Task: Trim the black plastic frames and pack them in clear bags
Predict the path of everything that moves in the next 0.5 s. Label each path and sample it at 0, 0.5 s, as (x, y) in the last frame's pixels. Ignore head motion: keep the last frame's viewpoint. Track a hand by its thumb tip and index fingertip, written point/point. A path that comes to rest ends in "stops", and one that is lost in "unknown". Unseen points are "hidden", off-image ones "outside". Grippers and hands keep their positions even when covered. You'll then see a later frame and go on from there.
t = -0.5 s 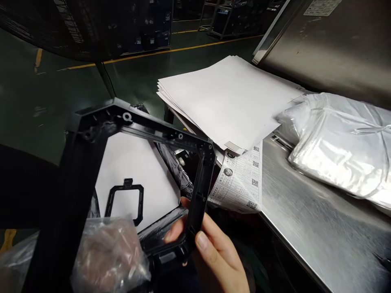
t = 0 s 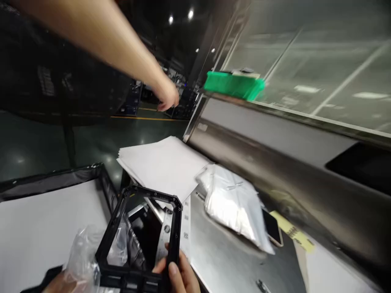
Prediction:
black plastic frame: (142, 238) (194, 221)
right hand: (166, 259)/(159, 246) (234, 238)/(217, 223)

